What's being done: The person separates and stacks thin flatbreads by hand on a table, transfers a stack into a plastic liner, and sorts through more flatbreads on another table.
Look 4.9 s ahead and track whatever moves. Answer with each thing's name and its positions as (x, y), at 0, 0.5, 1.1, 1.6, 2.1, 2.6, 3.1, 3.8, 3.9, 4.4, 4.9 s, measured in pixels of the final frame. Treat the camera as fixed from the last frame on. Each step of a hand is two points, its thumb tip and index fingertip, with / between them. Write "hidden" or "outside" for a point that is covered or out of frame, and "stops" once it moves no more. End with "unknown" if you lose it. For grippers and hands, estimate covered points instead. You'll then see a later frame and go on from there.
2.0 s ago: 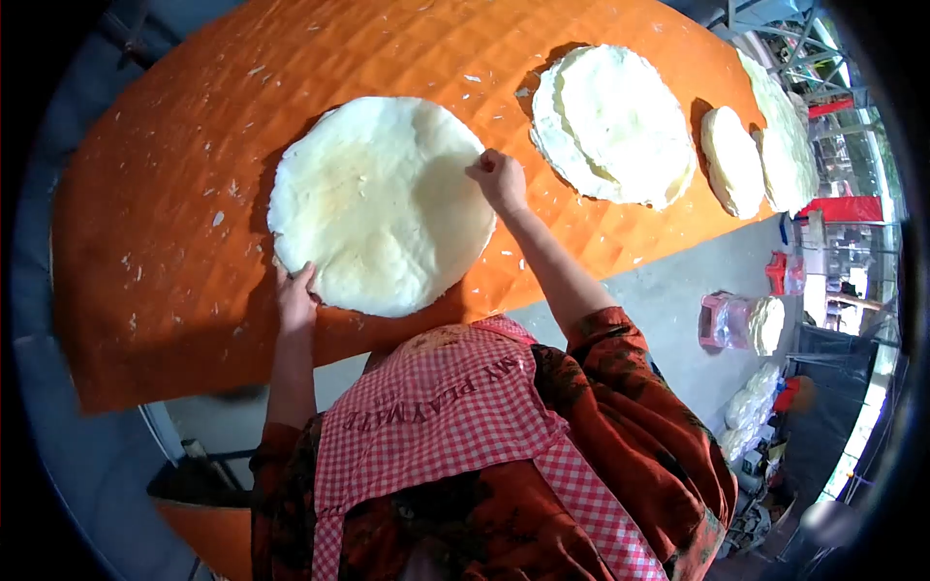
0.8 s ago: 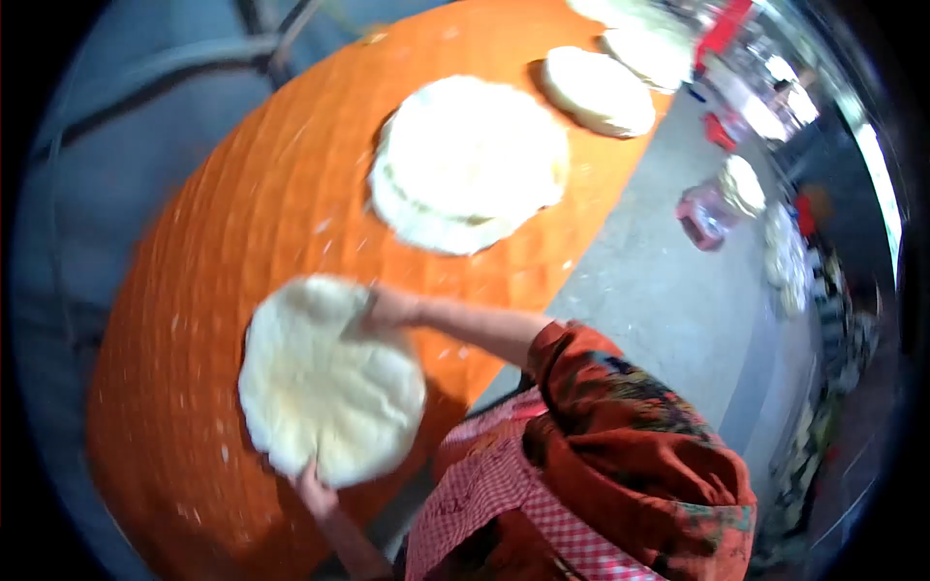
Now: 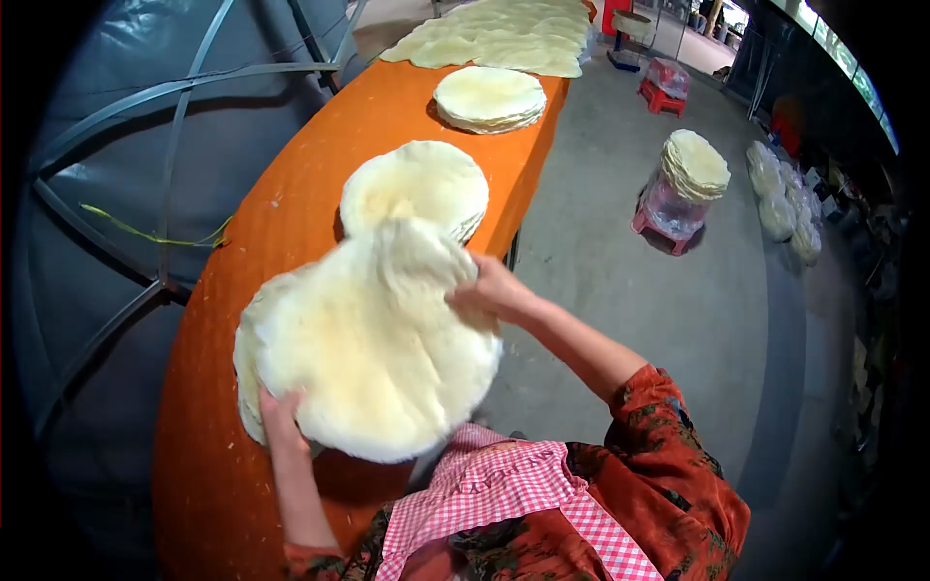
thin round flatbread bunch: (378, 341) (398, 186) (399, 175) (407, 201) (405, 202) (398, 202) (411, 213) stops
left hand: (301, 393)/(277, 359) (339, 215)/(333, 209) (369, 213)/(344, 201) (428, 219)/(402, 208) (422, 222)/(398, 212) (386, 196)/(362, 187) (387, 200)/(363, 190) (389, 199)/(367, 188) stops
right hand: (449, 296)/(442, 267) (457, 173)/(457, 163) (482, 168)/(488, 155) (399, 172)/(392, 154) (352, 198)/(346, 185) (324, 216)/(324, 217) (340, 224)/(344, 223) (523, 169)/(527, 173) (498, 166)/(502, 169) (347, 207)/(349, 208) (450, 108)/(452, 113)

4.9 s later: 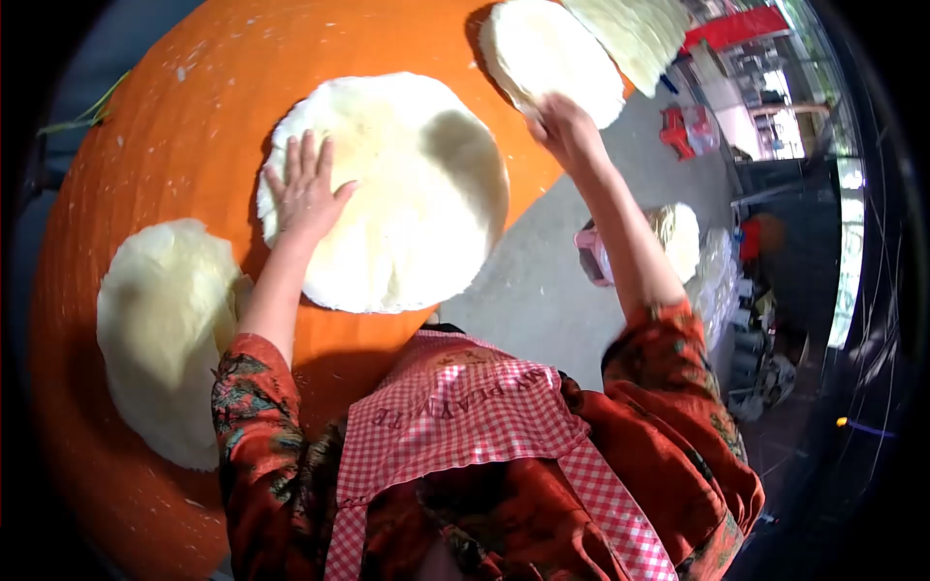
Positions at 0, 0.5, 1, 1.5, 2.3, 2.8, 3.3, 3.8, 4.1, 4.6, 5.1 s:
thin round flatbread bunch: (167, 334) (167, 334) (167, 334) (167, 334) (167, 334) (162, 352) (156, 364) (94, 294) (28, 279) (161, 362) (148, 346)
left hand: (351, 182)/(326, 139) (446, 283)/(438, 238) (457, 296)/(457, 253) (466, 286)/(456, 229) (409, 350)/(390, 332) (219, 476)/(217, 461) (206, 455)/(190, 440) (214, 420)/(209, 411) (207, 432)/(204, 425) (206, 437)/(199, 425) (176, 473)/(169, 446)
right hand: (538, 105)/(534, 114) (529, 254)/(542, 246) (495, 193)/(503, 189) (488, 171)/(505, 149) (427, 170)/(431, 139) (214, 417)/(195, 415) (215, 450)/(187, 431) (61, 318)/(58, 308) unknown

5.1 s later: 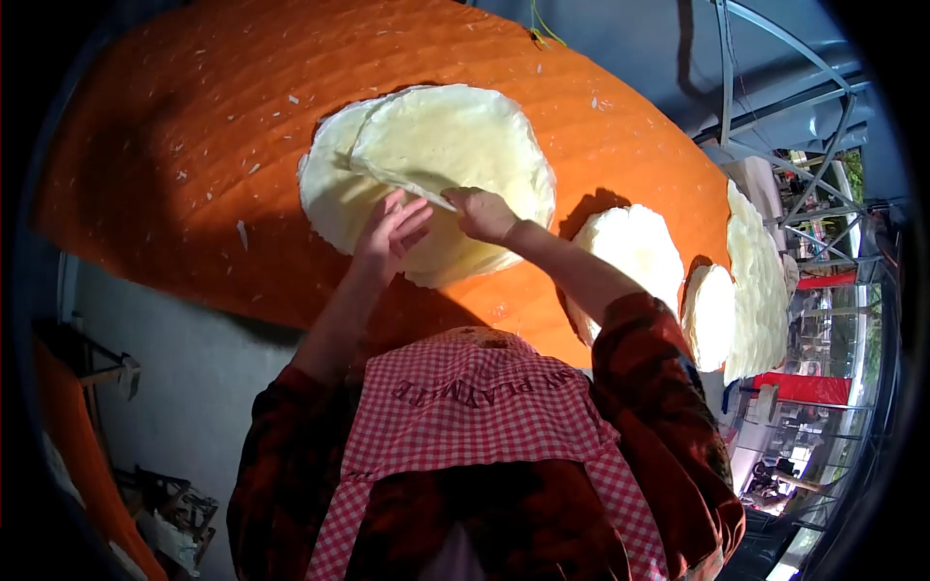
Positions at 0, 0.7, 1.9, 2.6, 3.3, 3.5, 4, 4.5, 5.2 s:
thin round flatbread bunch: (433, 151) (409, 163) (428, 173) (398, 94) (373, 152) (407, 62) (421, 191) (413, 189) (502, 163)
left hand: (393, 207)/(399, 194) (342, 253)/(352, 243) (400, 254)/(379, 230) (390, 250)/(383, 242) (384, 224)/(378, 213) (364, 219)/(376, 212) (342, 227)/(362, 218) (361, 261)/(358, 238) (398, 196)/(345, 87)
right hand: (461, 213)/(449, 195) (403, 242)/(394, 225) (426, 250)/(420, 230) (440, 170)/(426, 161) (418, 164)/(428, 164) (502, 47)/(503, 45) (504, 209)/(495, 203) (487, 189)/(496, 177) (651, 133)/(604, 96)

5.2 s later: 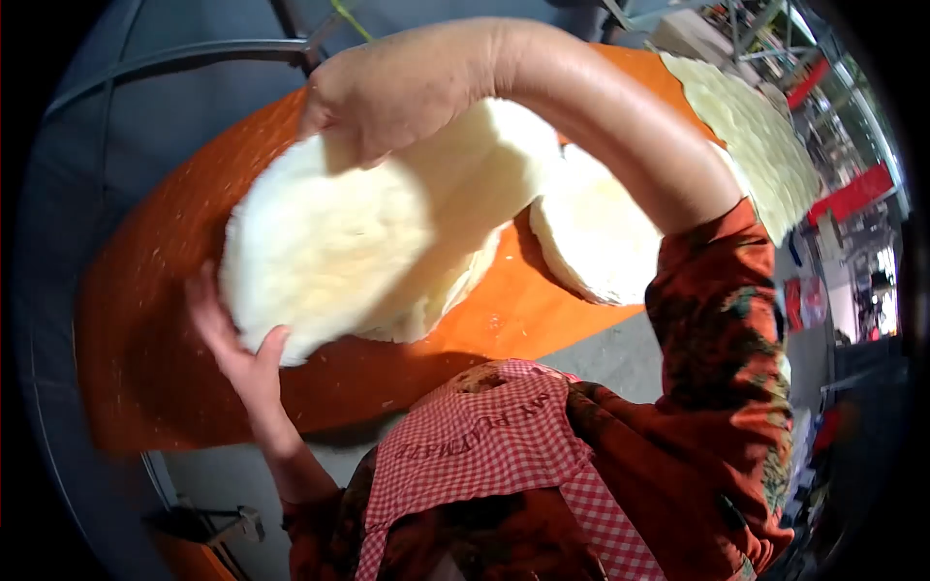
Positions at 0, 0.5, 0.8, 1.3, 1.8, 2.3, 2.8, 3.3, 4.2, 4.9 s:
thin round flatbread bunch: (371, 225) (417, 289) (420, 279) (431, 287) (518, 231) (630, 226) (625, 220) (615, 221) (582, 214) (582, 214)
thin round flatbread bunch: hidden hidden hidden hidden hidden (395, 239) (395, 239) (395, 239) (368, 234) (371, 229)
left hand: (282, 324)/(207, 282) (365, 326)/(365, 317) (363, 325)/(365, 320) (389, 351)/(385, 337) (412, 279)/(400, 261) (575, 229)/(563, 218) (566, 235)/(551, 223) (570, 251)/(569, 234) (350, 317)/(364, 301) (360, 306)/(352, 299)
right hand: (356, 160)/(318, 162) (387, 218)/(375, 198) (512, 322)/(508, 330) (497, 277)/(498, 276) (596, 209)/(599, 182) (677, 242)/(677, 232) (678, 235)/(686, 221) (644, 236)/(645, 214) (417, 268)/(391, 267) (380, 273)/(368, 263)

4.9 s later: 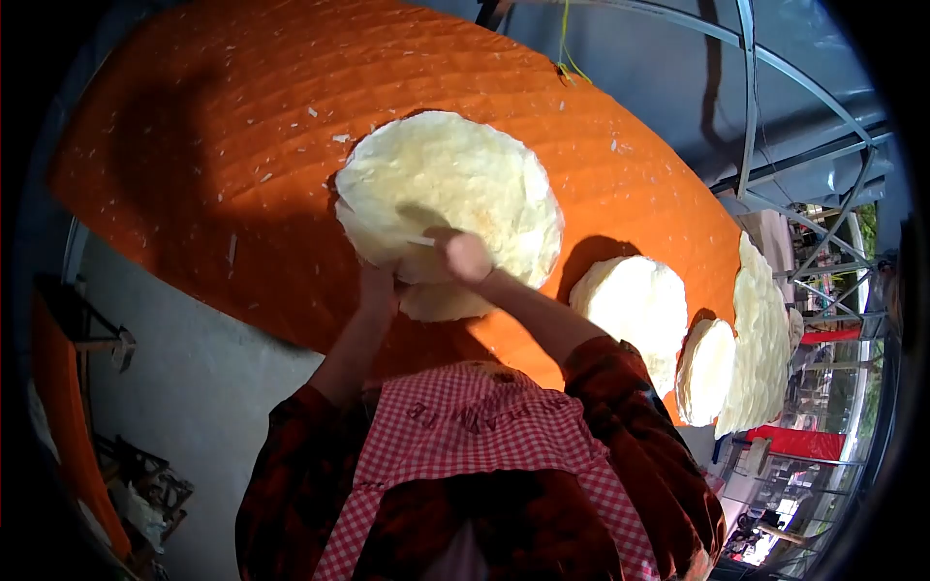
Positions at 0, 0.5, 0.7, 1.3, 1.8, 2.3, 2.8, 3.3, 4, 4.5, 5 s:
thin round flatbread bunch: (448, 192) (518, 53) (488, 37) (444, 196) (444, 186) (459, 218) (460, 222) (460, 219) (456, 217) (455, 215) (496, 61)
left hand: (397, 254)/(390, 241) (395, 260)/(388, 251) (395, 256)/(387, 245) (401, 254)/(403, 244) (398, 242)/(406, 234) (413, 319)/(408, 313) (416, 320)/(403, 314) (411, 317)/(411, 308) (426, 308)/(434, 297) (430, 312)/(429, 291) (436, 304)/(429, 293)
right hand: (440, 242)/(435, 225) (583, 16)/(574, 10) (534, 65)/(519, 53) (421, 268)/(414, 251) (438, 247)/(434, 230) (489, 294)/(479, 281) (488, 302)/(479, 286) (487, 307)/(476, 286) (469, 305)/(460, 289) (474, 300)/(469, 280) (565, 47)/(573, 47)

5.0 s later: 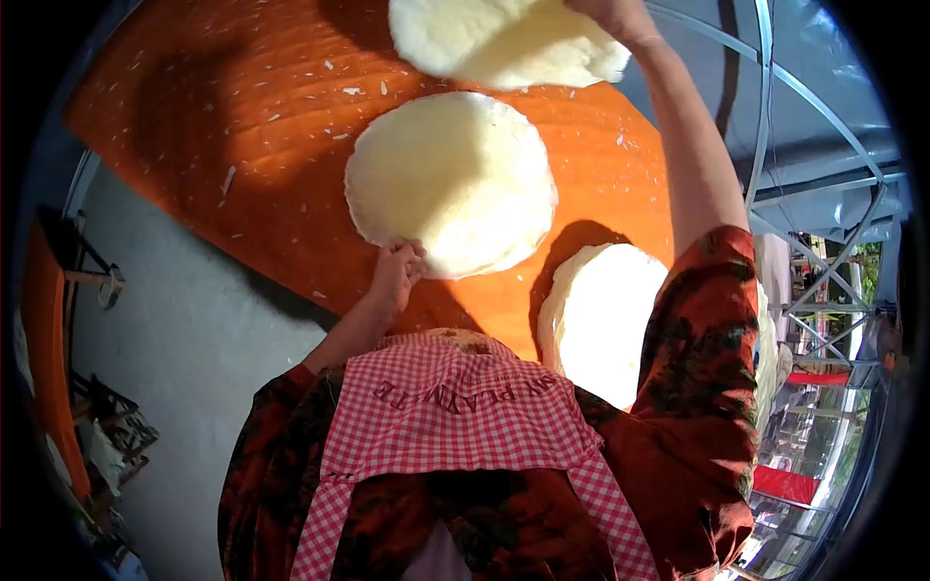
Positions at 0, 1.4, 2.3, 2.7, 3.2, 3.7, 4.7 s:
thin round flatbread bunch: (506, 29) (453, 112) (634, 263) (624, 334) (626, 335) (620, 329) (619, 326)
left hand: (414, 253)/(409, 243) (350, 201)/(360, 189) (537, 217)/(531, 177) (587, 310)/(590, 286) (586, 322)/(586, 300) (586, 320)/(580, 304) (564, 314)/(557, 295)
right hand: (564, 10)/(573, 12) (558, 109)/(554, 101) (684, 311)/(698, 302) (654, 375)/(654, 371) (657, 371)/(663, 371) (641, 259)/(644, 245) (649, 329)/(665, 318)

